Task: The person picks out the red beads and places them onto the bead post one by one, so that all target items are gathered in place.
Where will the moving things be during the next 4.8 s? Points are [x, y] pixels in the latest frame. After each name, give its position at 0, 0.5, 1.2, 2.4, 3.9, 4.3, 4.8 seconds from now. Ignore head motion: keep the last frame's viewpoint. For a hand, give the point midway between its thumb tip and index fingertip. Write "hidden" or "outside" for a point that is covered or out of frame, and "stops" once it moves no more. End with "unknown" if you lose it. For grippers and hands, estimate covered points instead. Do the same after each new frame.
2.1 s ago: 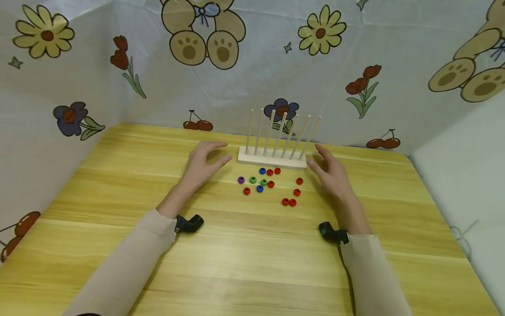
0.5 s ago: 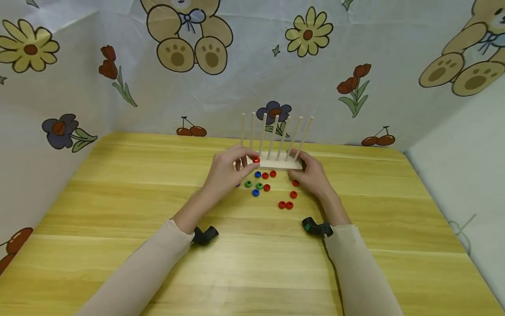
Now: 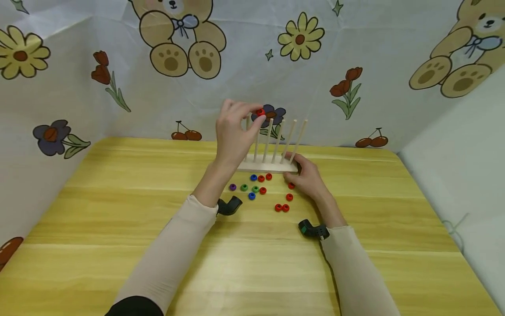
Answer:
red bead: [260, 112] [260, 116] [255, 161] stops
red bead: [269, 176] [269, 176] [269, 176] hidden [280, 153] [264, 118] [260, 117]
left hand: [267, 111] [266, 114] [266, 114] [278, 174] [286, 152] [271, 117] [267, 115]

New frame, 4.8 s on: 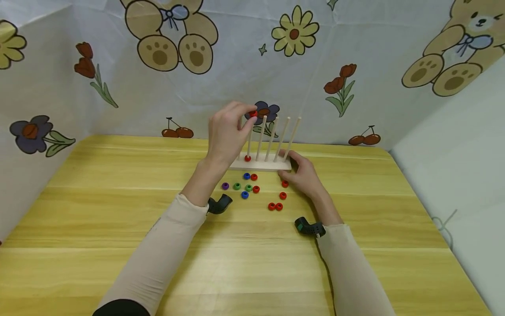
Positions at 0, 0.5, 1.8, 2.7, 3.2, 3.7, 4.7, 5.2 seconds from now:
red bead: [253, 114] [249, 155] stops
red bead: [254, 177] [254, 177] hidden hidden [258, 176] [264, 158] [254, 114] [249, 152]
left hand: [260, 112] [261, 119] [262, 176] [262, 176] [263, 181] [271, 160] [262, 111] [259, 123]

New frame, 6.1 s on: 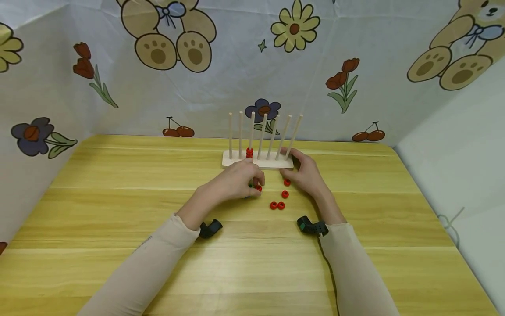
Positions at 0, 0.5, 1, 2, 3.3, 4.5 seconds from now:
red bead: [259, 188] [260, 189] [263, 178] [252, 110] [250, 147] [250, 147]
red bead: [286, 183] [286, 183] [286, 183] [286, 183] [286, 183] [281, 165]
left hand: [264, 193] [264, 193] [267, 181] [259, 108] [294, 185] [286, 168]

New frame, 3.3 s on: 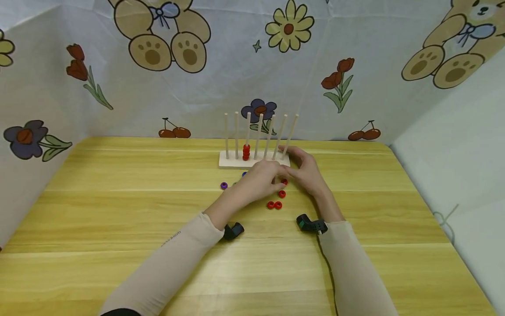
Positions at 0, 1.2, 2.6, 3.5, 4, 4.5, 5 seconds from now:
red bead: [284, 183] [278, 165] [247, 144] stops
red bead: [282, 194] [282, 194] [282, 194] [282, 194] [282, 193] [278, 160] [251, 113]
left hand: [290, 184] [282, 167] [254, 109] [290, 189] [287, 196] [284, 162] [259, 109]

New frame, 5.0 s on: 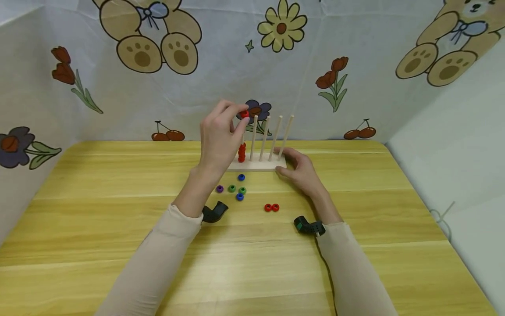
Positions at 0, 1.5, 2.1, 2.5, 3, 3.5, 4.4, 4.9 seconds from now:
red bead: [245, 114] hidden [242, 142] stops
red bead: [268, 207] [268, 207] [268, 207] [268, 207] [268, 206] [268, 196] [250, 126] [244, 116]
left hand: [252, 111] [262, 155] [273, 190] [274, 208] [274, 210] [273, 201] [258, 126] [251, 114]

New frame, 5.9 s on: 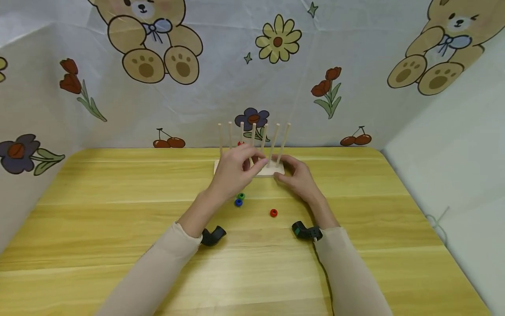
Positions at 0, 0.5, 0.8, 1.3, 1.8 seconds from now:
red bead: [274, 212] [274, 212] [274, 212] [274, 212] [253, 142]
left hand: [270, 161] [279, 198] [282, 213] [280, 216] [261, 143]

